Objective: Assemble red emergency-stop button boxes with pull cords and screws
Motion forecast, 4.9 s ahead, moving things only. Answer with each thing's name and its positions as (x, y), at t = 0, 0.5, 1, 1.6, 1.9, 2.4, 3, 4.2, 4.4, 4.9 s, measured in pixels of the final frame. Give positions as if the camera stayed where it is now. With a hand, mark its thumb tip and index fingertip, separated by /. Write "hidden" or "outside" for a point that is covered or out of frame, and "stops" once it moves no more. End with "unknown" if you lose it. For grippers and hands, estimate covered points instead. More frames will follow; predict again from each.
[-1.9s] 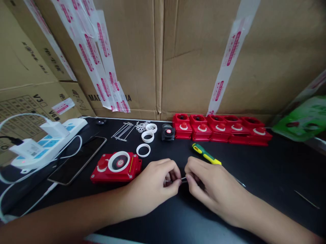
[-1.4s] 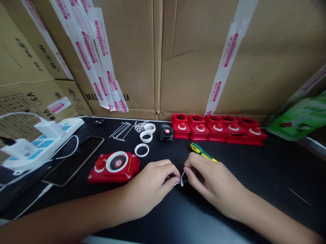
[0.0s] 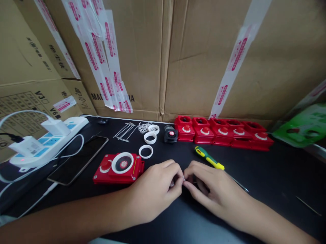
white pull cord: (184, 180) (176, 179) (175, 183) (182, 183) (181, 184) (181, 184) (182, 187) hidden hidden hidden
left hand: (177, 182)/(180, 186) (176, 180)/(181, 181) (177, 182)/(181, 183) (175, 186)/(178, 185) (173, 188)/(177, 187) (172, 189)/(174, 185) (173, 188)/(176, 185) (178, 188)/(177, 187) (177, 187)/(175, 186) (175, 187)/(173, 188)
right hand: (188, 182)/(186, 185) (186, 180)/(187, 184) (185, 182)/(186, 188) (186, 185)/(188, 192) (185, 186)/(186, 193) (184, 191)/(186, 196) (186, 186)/(185, 189) (188, 187)/(187, 191) (187, 185)/(186, 191) (185, 187)/(183, 190)

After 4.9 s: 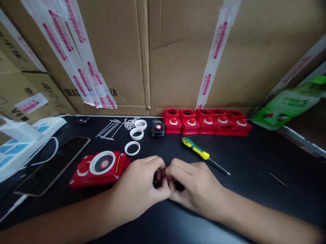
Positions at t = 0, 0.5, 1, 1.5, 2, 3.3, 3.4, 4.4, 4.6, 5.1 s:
left hand: (162, 180)/(160, 182) (163, 182)/(162, 184) (161, 179)/(164, 180) (163, 177)/(164, 178) (163, 176)/(166, 178) (160, 176)/(161, 178) (161, 176)/(163, 177) (159, 179)/(160, 178) (158, 178)/(159, 177) (157, 176)/(158, 176)
right hand: (171, 179)/(169, 183) (171, 182)/(174, 188) (179, 179)/(177, 178) (175, 176)/(173, 177) (175, 175)/(172, 180) (177, 175)/(172, 178) (178, 174)/(173, 178) (175, 177)/(169, 182) (177, 174)/(174, 179) (181, 172)/(179, 174)

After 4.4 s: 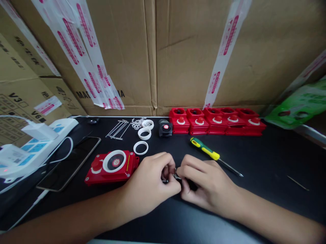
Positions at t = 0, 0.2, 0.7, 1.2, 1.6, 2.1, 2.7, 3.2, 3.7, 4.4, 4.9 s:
white pull cord: (176, 175) (177, 174) (180, 171) (183, 166) (180, 166) (178, 171) (180, 158) (180, 154) (178, 152) (188, 147) (169, 164)
thin metal pin: hidden hidden (182, 177) (184, 176) (181, 177) (184, 170) (187, 157) (189, 149) (188, 146) (205, 128) hidden
left hand: (170, 179)/(171, 178) (168, 178)/(169, 177) (168, 176)/(169, 176) (178, 174)/(179, 171) (176, 162)/(176, 162) (177, 163)/(180, 161) (177, 163)/(179, 174) (174, 163)/(174, 177) (172, 163)/(175, 175) (173, 166)/(179, 178) (180, 176)/(177, 183)
right hand: (185, 177)/(180, 182) (187, 174)/(184, 179) (192, 172)/(190, 174) (193, 168)/(193, 171) (189, 180)/(186, 174) (197, 176)/(193, 175) (199, 164)/(198, 164) (199, 157)/(200, 159) (195, 154)/(197, 155) (207, 140)/(210, 140) (170, 117)/(171, 118)

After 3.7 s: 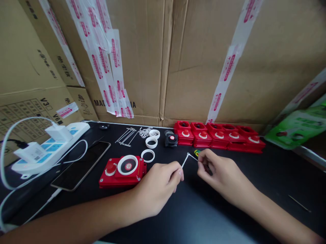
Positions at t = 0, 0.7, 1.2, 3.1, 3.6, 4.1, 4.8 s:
red button box with white ring: (122, 171) (122, 171) (122, 171) (122, 171) (136, 169) (165, 153) (165, 161)
green and yellow screwdriver: (197, 154) (197, 154) (197, 154) (197, 154) (202, 158) (238, 152) (231, 154)
white pull cord: (184, 162) (194, 158) (176, 173) hidden (174, 196) (193, 183) (192, 180)
thin metal pin: (193, 157) (209, 142) hidden hidden hidden hidden hidden
left hand: (179, 171)/(181, 184) (179, 175)/(184, 188) (185, 185)/(182, 192) (189, 188)/(187, 186) (149, 181)/(155, 156) (169, 171)/(176, 139) (172, 176)/(175, 144)
right hand: (200, 165)/(202, 166) (211, 153)/(213, 153) (180, 129)/(180, 130) (199, 155)/(193, 154) (198, 162)/(202, 155) (232, 131)/(230, 139) (242, 142)/(237, 150)

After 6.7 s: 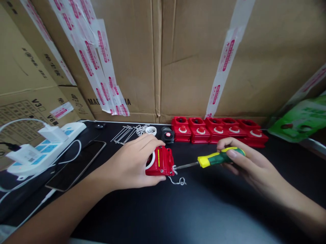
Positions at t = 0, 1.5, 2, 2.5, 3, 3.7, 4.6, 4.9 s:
right hand: (225, 150)/(220, 152) (228, 150)/(216, 142) (226, 152)/(217, 142) (222, 147)/(213, 145) (228, 147)/(214, 142) (229, 146)/(215, 139) (226, 147)/(216, 138) (233, 150)/(218, 139)

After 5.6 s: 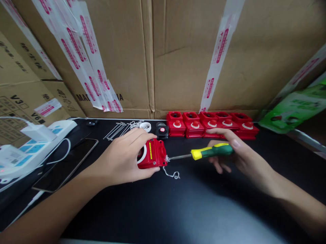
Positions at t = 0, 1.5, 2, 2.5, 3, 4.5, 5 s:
red button box with white ring: (152, 154) (152, 153) (150, 155) (147, 181) stops
green and yellow screwdriver: (201, 153) (202, 148) (204, 146) (204, 149) (205, 149) (213, 144) (200, 157)
left hand: (156, 164)/(157, 140) (157, 165)/(155, 138) (154, 170)/(155, 141) (145, 198)/(161, 159) (151, 178)/(167, 168) (154, 171)/(163, 172) (163, 171)/(162, 170)
right hand: (227, 138)/(209, 134) (210, 148)/(214, 139) (214, 144)/(216, 136) (215, 143)/(215, 138) (215, 142)/(216, 137) (225, 138)/(223, 131) (211, 152)/(210, 146)

